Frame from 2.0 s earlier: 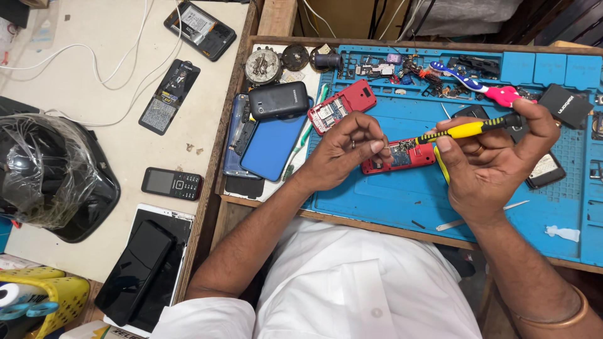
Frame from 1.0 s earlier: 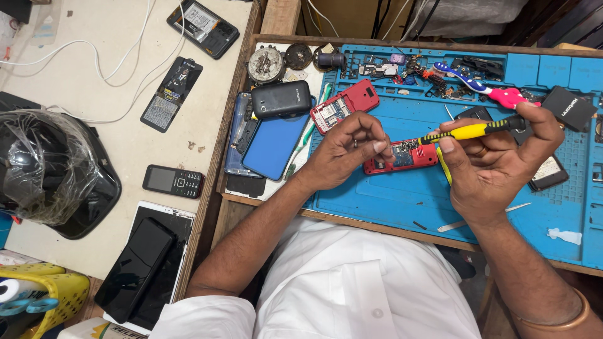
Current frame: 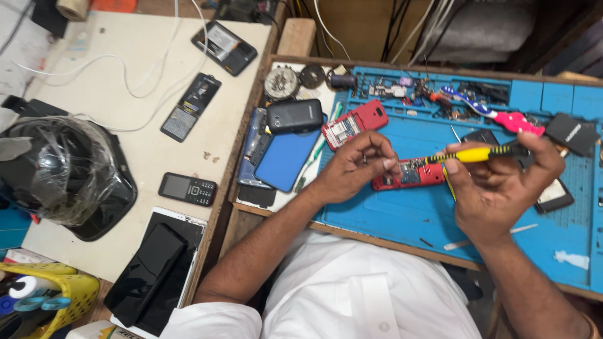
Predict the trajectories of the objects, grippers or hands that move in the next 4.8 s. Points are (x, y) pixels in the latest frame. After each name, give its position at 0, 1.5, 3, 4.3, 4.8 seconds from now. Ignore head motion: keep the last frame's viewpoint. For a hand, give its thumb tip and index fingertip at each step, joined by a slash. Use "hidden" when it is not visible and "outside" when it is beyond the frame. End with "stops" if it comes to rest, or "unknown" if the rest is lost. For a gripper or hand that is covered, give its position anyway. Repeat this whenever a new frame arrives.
yellow and black screwdriver: (469, 154) (461, 166) (472, 156) (449, 166) (461, 164)
left hand: (387, 161)/(389, 158) (385, 166)/(383, 162) (375, 142)/(374, 132) (379, 194)/(396, 148) (378, 189)/(392, 152)
right hand: (452, 160)/(513, 144) (436, 176)/(495, 156) (446, 166)/(510, 139) (437, 174)/(475, 149) (446, 174)/(492, 147)

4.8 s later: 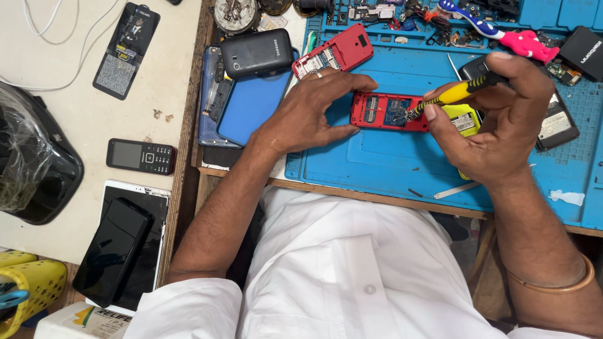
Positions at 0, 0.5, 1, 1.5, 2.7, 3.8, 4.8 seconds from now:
yellow and black screwdriver: (452, 94) (467, 90) (465, 91) (479, 81) (481, 71) (474, 76) (479, 72)
red phone body with exposed blue circuit board: (389, 112) (391, 110) (381, 108) (374, 106) (344, 113) (362, 121) (370, 115)
left hand: (355, 132)/(370, 86) (353, 128)/(369, 83) (339, 123)/(356, 80) (335, 121)/(351, 80) (336, 63)/(366, 58) (382, 143)/(382, 67) (384, 139)/(381, 77)
right hand: (434, 107)/(495, 67) (445, 103)/(511, 58) (445, 102)/(496, 58) (458, 96)/(524, 48) (456, 85)/(531, 33) (453, 92)/(519, 37) (458, 87)/(527, 34)

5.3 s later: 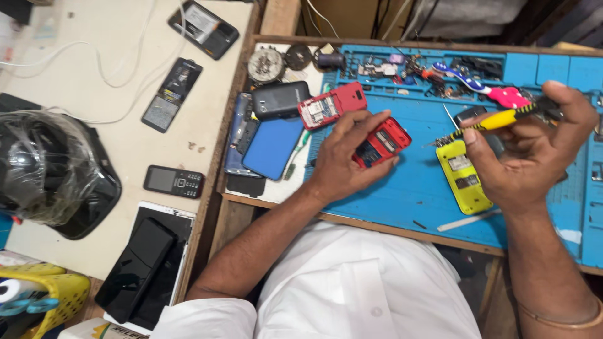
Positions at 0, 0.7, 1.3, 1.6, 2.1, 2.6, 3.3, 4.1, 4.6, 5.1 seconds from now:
yellow and black screwdriver: (496, 121) (500, 120) (499, 122) (501, 123) (509, 123) (503, 125) (479, 134) (488, 132) stops
red phone body with exposed blue circuit board: (378, 146) (383, 145) (387, 151) (391, 154) (396, 159) (396, 162) (394, 163) (391, 157) (389, 155) (393, 160)
left hand: (394, 165)/(387, 114) (393, 163)/(390, 120) (391, 167)/(396, 133) (393, 171)/(402, 139) (402, 176)/(408, 142) (399, 179)/(407, 147) (399, 180)/(407, 148) (397, 180)/(402, 138) (372, 182)/(369, 142) (377, 182)/(381, 147)
right hand: (477, 134)/(529, 96) (476, 133)/(553, 96) (475, 135)/(555, 100) (477, 135)/(556, 103) (483, 134)/(568, 102) (478, 137)/(560, 101) (459, 143)/(520, 115) (467, 141)/(532, 113) (467, 141)/(535, 108) (468, 141)/(544, 109)

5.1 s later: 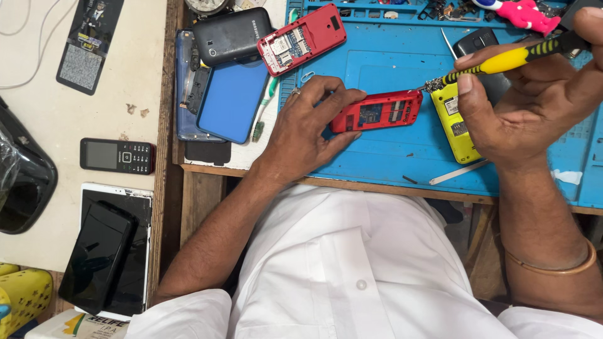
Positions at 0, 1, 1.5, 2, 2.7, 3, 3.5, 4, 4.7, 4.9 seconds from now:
yellow and black screwdriver: (501, 62) (505, 62) (505, 59) (482, 65) stops
red phone body with exposed blue circuit board: (376, 111) (365, 107) (358, 98) (367, 113) (368, 110) (368, 111) (363, 111) stops
left hand: (359, 140)/(361, 97) (350, 132)/(336, 65) (347, 126)/(331, 71) (357, 146)/(334, 115) (358, 147)/(345, 97) (359, 145)/(347, 95) (354, 144)/(345, 96) (346, 136)/(350, 87) (358, 143)/(346, 91) (356, 142)/(346, 92)
right hand: (469, 79)/(585, 27) (470, 77)/(477, 67) (470, 75)/(511, 54) (454, 78)/(536, 34) (453, 75)/(531, 34) (453, 74)/(531, 31) (454, 73)/(538, 28) (456, 74)/(538, 28) (452, 73)/(536, 25) (454, 74)/(536, 24)

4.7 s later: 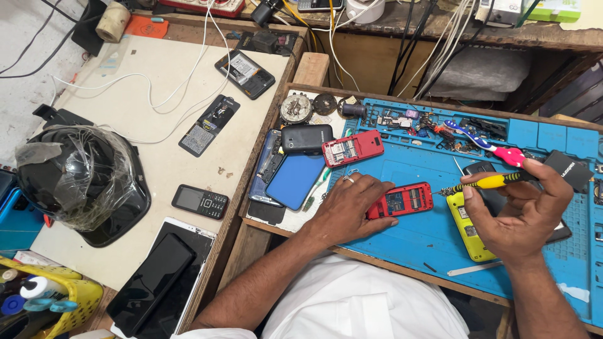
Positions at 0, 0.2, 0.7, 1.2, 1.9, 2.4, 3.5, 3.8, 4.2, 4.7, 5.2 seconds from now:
red phone body with exposed blue circuit board: (399, 201) (399, 202) (399, 205) (398, 203) (398, 217) (395, 199) stops
left hand: (395, 227)/(390, 187) (393, 226)/(389, 188) (392, 226)/(390, 188) (396, 228)/(388, 188) (398, 245)/(397, 198) (394, 222)/(388, 183) (394, 223)/(388, 182) (394, 223)/(388, 183) stops

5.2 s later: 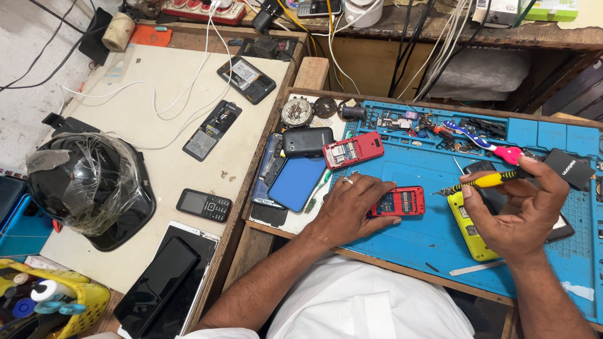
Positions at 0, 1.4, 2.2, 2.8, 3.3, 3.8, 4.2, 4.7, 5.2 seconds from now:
yellow and black screwdriver: (487, 180) (484, 175) (530, 163) (577, 163) (581, 167) (561, 163) (521, 168) (523, 164) (482, 182)
red phone body with exposed blue circuit board: (393, 202) (397, 197) (406, 193) (409, 182) (409, 182) (409, 182) (413, 183) (421, 189) (403, 186)
yellow phone body: (473, 225) (473, 225) (473, 225) (491, 226) (472, 223) (455, 233) stops
left hand: (396, 226)/(391, 189) (397, 219)/(392, 181) (400, 217)/(400, 184) (488, 265)/(492, 191) (463, 262)/(480, 187) (457, 246)/(459, 190) (451, 205)/(447, 193) (426, 192)/(428, 188) (396, 190)/(397, 180)
right hand: (470, 187)/(515, 163) (469, 186)/(515, 161) (506, 170)/(576, 147) (552, 172)/outside (563, 166)/outside (537, 177)/outside (498, 181)/(564, 148) (498, 177)/(569, 145) (467, 187)/(509, 162)

